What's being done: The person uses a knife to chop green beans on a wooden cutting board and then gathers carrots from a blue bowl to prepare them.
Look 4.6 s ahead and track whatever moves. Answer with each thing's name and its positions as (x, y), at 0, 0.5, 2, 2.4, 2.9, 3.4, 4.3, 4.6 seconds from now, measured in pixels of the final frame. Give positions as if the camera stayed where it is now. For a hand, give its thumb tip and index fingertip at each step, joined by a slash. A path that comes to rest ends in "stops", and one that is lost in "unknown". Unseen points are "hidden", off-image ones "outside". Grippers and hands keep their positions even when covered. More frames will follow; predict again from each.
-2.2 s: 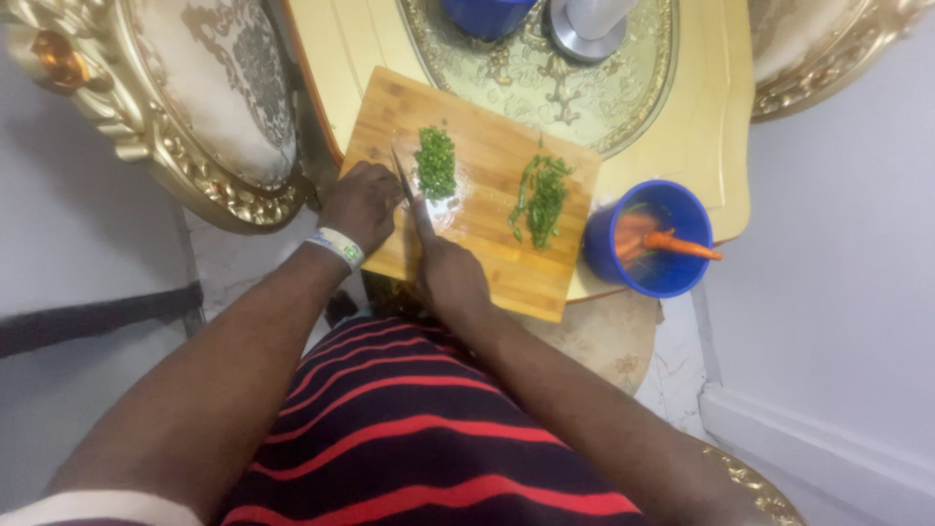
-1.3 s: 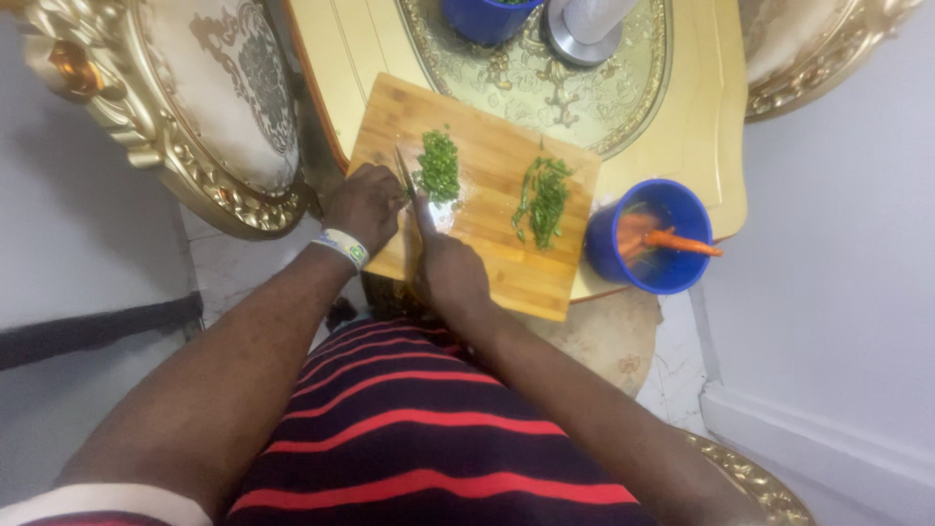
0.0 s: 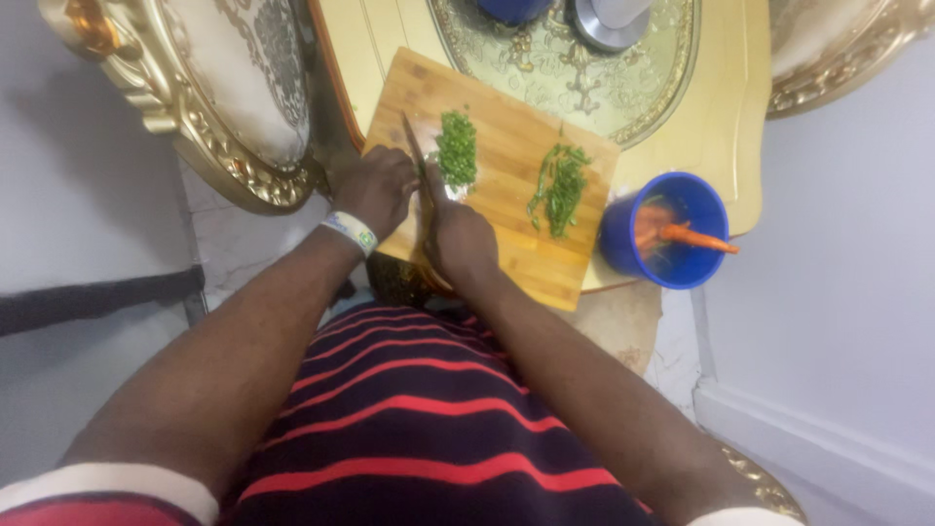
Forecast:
kitchen knife: (419, 162) (419, 168) (420, 187) (416, 163) (414, 163) (424, 170) (444, 195) (420, 170)
right hand: (433, 221)/(439, 161) (428, 226)/(435, 166) (432, 239)/(440, 189) (426, 219)/(435, 165) (422, 214)/(434, 162) (444, 230)/(445, 171) (472, 262)/(468, 214) (435, 225)/(440, 170)

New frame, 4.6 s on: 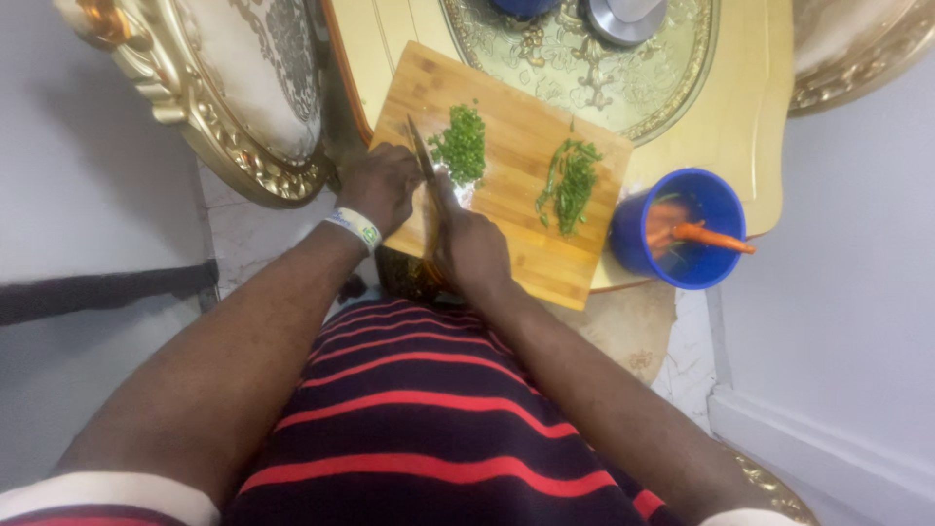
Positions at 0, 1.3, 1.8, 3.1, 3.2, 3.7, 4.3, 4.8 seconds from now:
kitchen knife: (427, 164) (420, 167) (442, 161) (454, 186) (464, 184) (506, 259) (465, 190) (447, 180)
left hand: (410, 182)/(415, 183) (399, 204)/(403, 202) (416, 186)/(412, 183) (434, 186)/(421, 183) (433, 168)/(417, 166) (559, 189)/(563, 187) (419, 187)/(401, 152) (392, 158)/(389, 155)
right hand: (441, 220)/(446, 163) (447, 222)/(436, 171) (460, 222)/(460, 172) (483, 246)/(472, 198) (494, 237)/(484, 190) (519, 292)/(511, 244) (486, 240)/(489, 198) (471, 225)/(470, 181)

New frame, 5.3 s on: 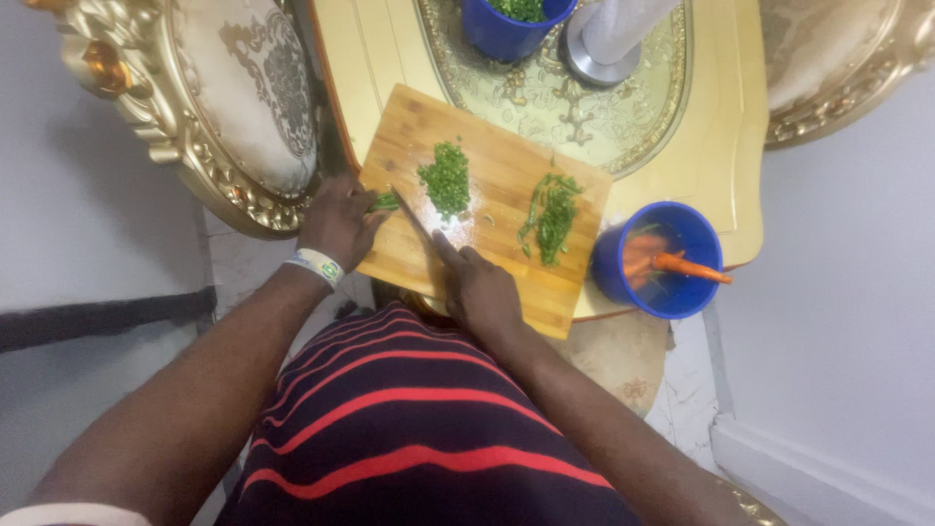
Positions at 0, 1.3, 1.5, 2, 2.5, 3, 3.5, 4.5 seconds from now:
kitchen knife: (419, 228) (392, 179) (402, 206) (400, 197) (402, 202) (407, 190) (403, 195) (404, 182)
left hand: (387, 215)/(373, 199) (396, 207)/(388, 207) (397, 218)/(397, 214) (399, 218)/(400, 215) (396, 219)/(400, 219) (396, 220)/(396, 210) (393, 220)/(393, 213) (394, 219)/(389, 220)
right hand: (450, 272)/(439, 232) (407, 223)/(407, 185) (413, 251)/(420, 214) (411, 248)/(415, 209) (415, 251)/(420, 212) (421, 243)/(425, 200) (424, 250)/(422, 206) (402, 223)/(413, 218)

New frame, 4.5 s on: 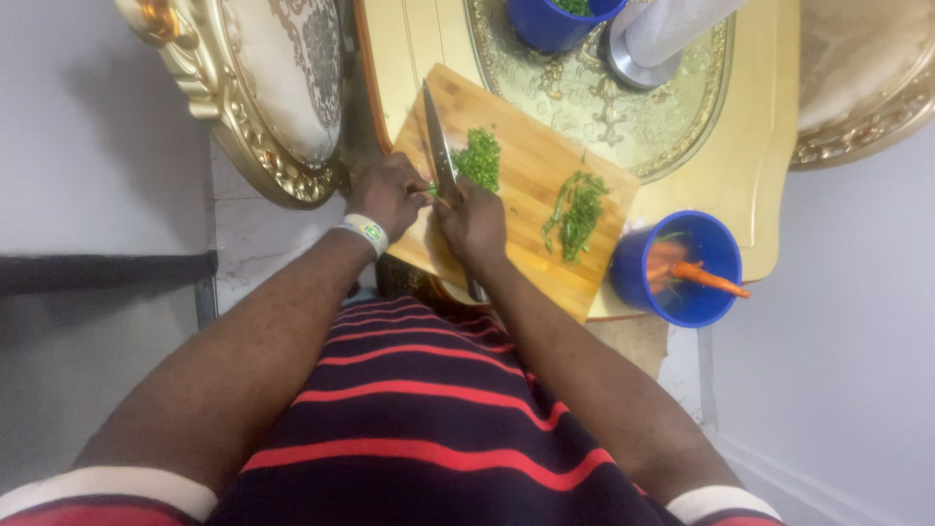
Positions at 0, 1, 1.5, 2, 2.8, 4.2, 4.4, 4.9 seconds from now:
kitchen knife: (443, 158) (560, 228) (436, 181) (431, 172) (430, 175) (427, 184) (430, 168) (420, 165)
right hand: (436, 200)/(447, 196) (547, 255)/(551, 265) (453, 232)/(459, 192) (433, 224)/(448, 178) (437, 228)/(445, 184) (440, 241)/(444, 194) (437, 217)/(446, 181) (427, 214)/(435, 171)

